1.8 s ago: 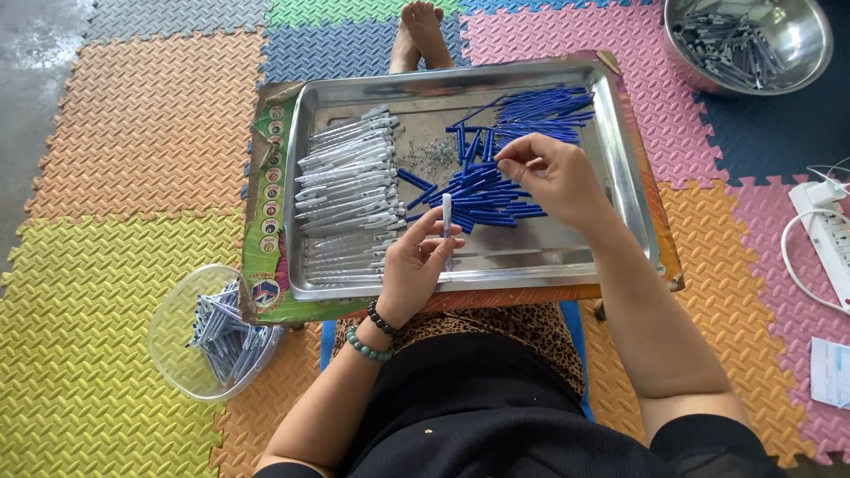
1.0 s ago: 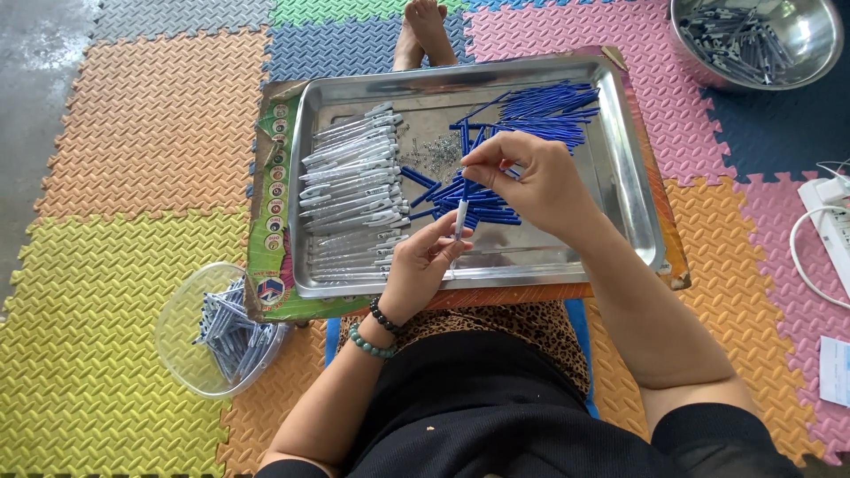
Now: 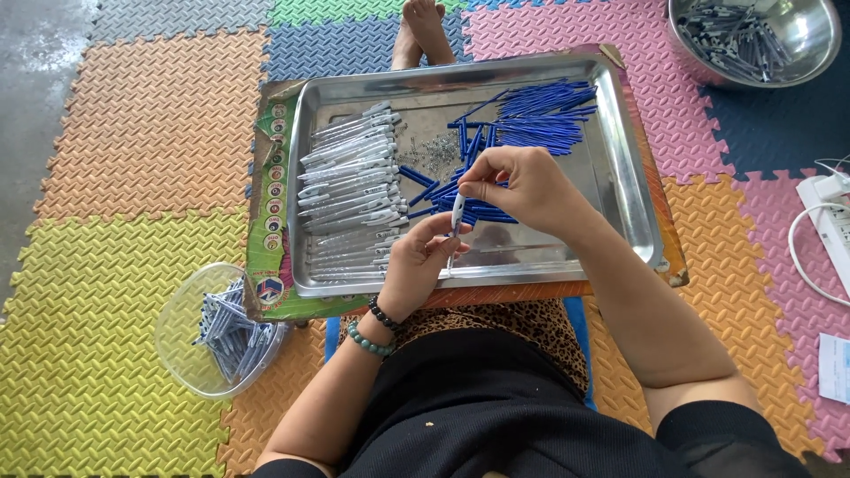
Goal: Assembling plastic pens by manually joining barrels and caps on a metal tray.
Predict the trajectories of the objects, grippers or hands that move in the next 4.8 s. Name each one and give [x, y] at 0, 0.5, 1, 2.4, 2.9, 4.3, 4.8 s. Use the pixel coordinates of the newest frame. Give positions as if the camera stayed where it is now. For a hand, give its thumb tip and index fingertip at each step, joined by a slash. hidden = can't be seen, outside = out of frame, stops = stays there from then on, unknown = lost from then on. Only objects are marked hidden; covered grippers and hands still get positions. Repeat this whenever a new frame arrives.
clear pen barrel with white grip: [454, 228] [454, 231] [451, 225] [177, 296] hidden hidden hidden
left hand: [455, 240]/[458, 209] [453, 242]/[459, 216] [452, 238]/[456, 211] [184, 315]/[176, 302] [283, 222]/[280, 197] [312, 221]/[312, 207] [360, 227]/[360, 207]
right hand: [465, 186]/[464, 187] [465, 192]/[459, 192] [460, 179]/[457, 176] [455, 166]/[448, 156] [451, 161]/[447, 152] unknown

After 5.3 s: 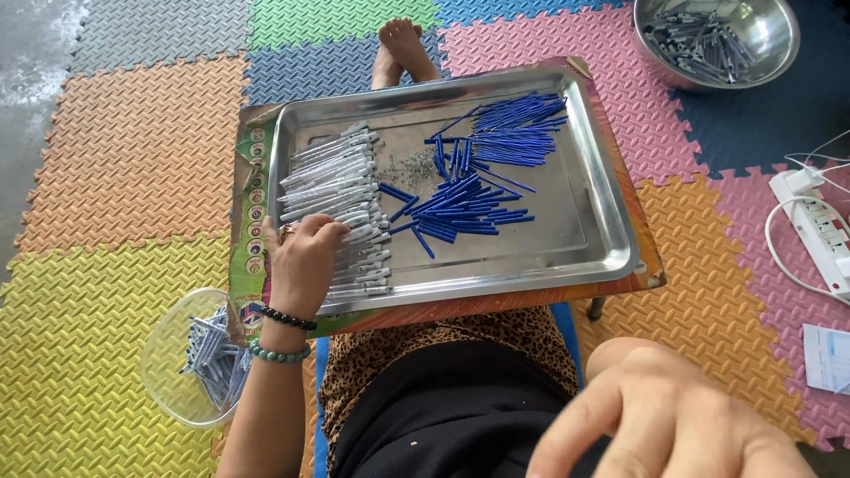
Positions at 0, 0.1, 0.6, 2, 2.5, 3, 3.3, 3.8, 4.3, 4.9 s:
clear pen barrel with white grip: hidden hidden [347, 233] [434, 244] [430, 238] [435, 238] stops
thin blue ink refill: [507, 181] [507, 181] [507, 181] hidden [505, 178] [490, 182] [485, 184] hidden hidden hidden
left hand: [340, 238]/[345, 231] [344, 241]/[347, 223] [349, 242]/[345, 227] [446, 249]/[438, 226] [439, 250]/[430, 215] [441, 253]/[431, 213] [444, 254]/[437, 216] [447, 262]/[442, 225] [443, 257]/[434, 218] [444, 257]/[437, 217]
right hand: [685, 440]/outside [680, 472]/outside [522, 225]/[513, 218] [464, 200]/[455, 195] [533, 188]/[533, 187] [514, 169]/[507, 166] [517, 159]/[507, 160] [458, 195]/[435, 182] outside [563, 452]/[555, 457]

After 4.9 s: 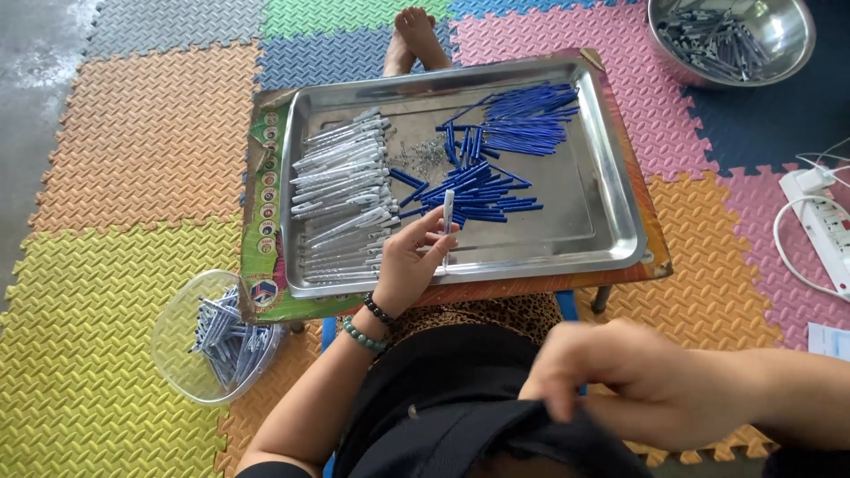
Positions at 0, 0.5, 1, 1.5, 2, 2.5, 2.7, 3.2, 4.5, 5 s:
short blue pen tube: [523, 207] [523, 207] [523, 207] [519, 214] [478, 184] [466, 194] [458, 189] [457, 189] [464, 178] [460, 176]
right hand: [575, 427]/[568, 431] [501, 425]/[501, 426] outside [536, 218]/[538, 208] [493, 185]/[490, 178] [472, 186]/[468, 177] [458, 184]/[456, 171] [464, 180]/[456, 167] [466, 167]/[469, 161] [465, 170]/[463, 176]

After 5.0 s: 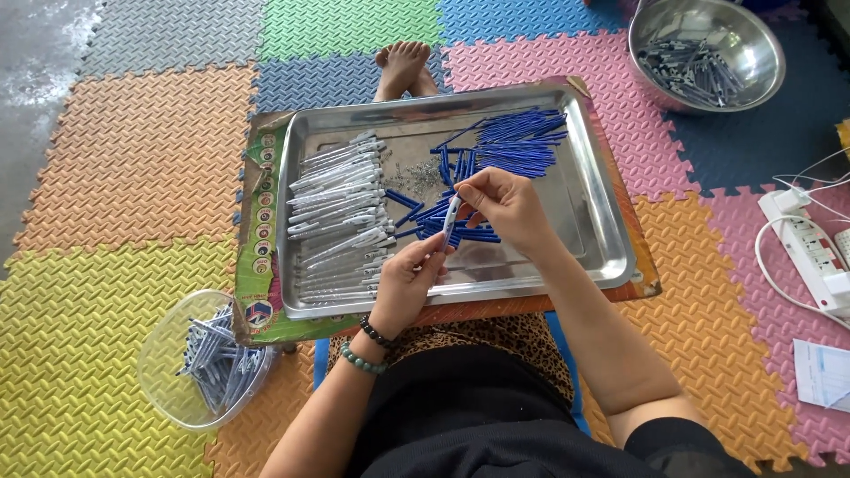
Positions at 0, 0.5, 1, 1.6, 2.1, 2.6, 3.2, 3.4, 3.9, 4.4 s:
clear pen barrel with white grip: [448, 227] [450, 233] [381, 230] hidden hidden hidden hidden hidden hidden hidden
clear pen barrel with white grip: [343, 246] [343, 246] [343, 246] [343, 246] [351, 239] [438, 239] [447, 245] [446, 245] [440, 244] [439, 243]
thin blue ink refill: hidden hidden hidden hidden hidden hidden hidden hidden [503, 188] [504, 132]
left hand: [443, 256]/[446, 231] [444, 259]/[446, 236] [395, 249]/[382, 224] [184, 329]/[168, 310] [348, 245]/[353, 234] [434, 244]/[442, 228] [445, 250]/[452, 233] [445, 249]/[451, 232] [438, 248]/[445, 230] [437, 247]/[445, 231]
right hand: [463, 188]/[460, 193] [463, 195]/[466, 202] [461, 172]/[460, 169] [446, 186]/[451, 185] [490, 193]/[485, 180] [468, 194]/[469, 178] [457, 212]/[455, 203] [469, 198]/[465, 195] [525, 193]/[527, 195] [549, 145]/[566, 133]

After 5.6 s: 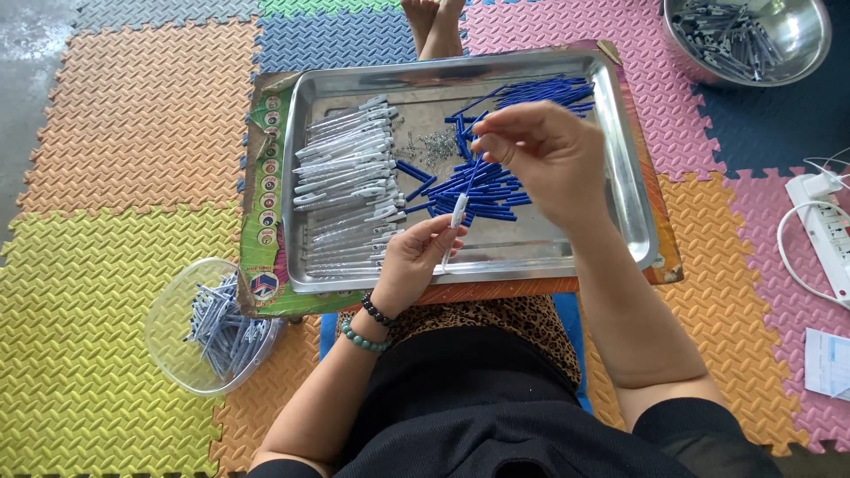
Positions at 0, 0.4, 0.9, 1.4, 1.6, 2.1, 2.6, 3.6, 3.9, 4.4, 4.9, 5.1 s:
clear pen barrel with white grip: [454, 227] [450, 225] [445, 218] [443, 212] [445, 212] [444, 214] [413, 165] [437, 173] [448, 188] [449, 209] [441, 226] [444, 228]
thin blue ink refill: [473, 173] hidden hidden hidden hidden [493, 96] [499, 104] [506, 98] [498, 113] hidden hidden hidden
short blue pen tube: hidden [502, 147] [504, 143] [453, 141] [436, 151] [523, 37] [515, 58] [572, 40] [546, 46] [447, 181] hidden hidden
left hand: [452, 234]/[458, 216] [448, 230]/[455, 213] [441, 222]/[451, 205] [439, 218]/[448, 202] [441, 215]/[450, 199] [445, 212]/[444, 184] [409, 153]/[417, 153] [442, 184]/[428, 140] [452, 200]/[450, 159] [455, 218]/[453, 183] [452, 231]/[444, 190] [453, 233]/[451, 194]
right hand: [483, 141]/[487, 120] [520, 160]/[518, 152] [506, 156]/[508, 149] [458, 152]/[458, 146] [447, 161]/[452, 151] [522, 55]/[531, 40] [513, 77]/[525, 58] [556, 54]/[585, 35] [538, 72]/[573, 55] [467, 183]/[463, 170] [487, 210]/[472, 197] [482, 220]/[469, 206]

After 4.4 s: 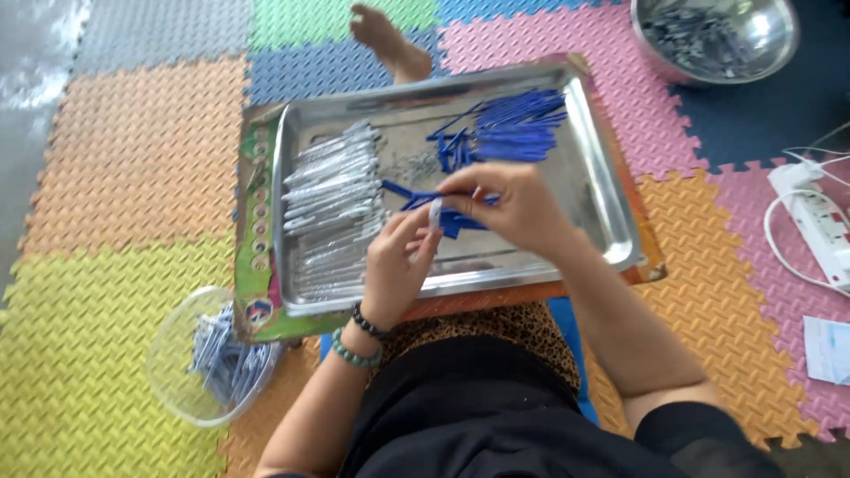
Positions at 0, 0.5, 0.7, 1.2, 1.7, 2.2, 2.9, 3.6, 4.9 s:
clear pen barrel with white grip: [434, 223] [430, 239] [433, 241] [442, 245] [442, 244] [440, 246] [437, 241] [439, 228] [393, 224]
short blue pen tube: [428, 197] hidden hidden hidden [452, 213] [453, 205] [441, 212] [444, 193] hidden
left hand: [440, 231]/[435, 198] [438, 244]/[427, 205] [439, 247]/[434, 209] [448, 255]/[450, 224] [445, 253]/[441, 222] [443, 253]/[438, 223] [441, 252]/[439, 221] [443, 253]/[441, 225] [392, 246]/[392, 225]
right hand: [447, 197]/[442, 186] [468, 222]/[453, 211] [464, 232]/[451, 219] [473, 229]/[457, 225] [450, 231]/[437, 198] [458, 211]/[443, 180] [451, 209]/[440, 194] [446, 185]/[443, 185] [453, 166]/[440, 150]

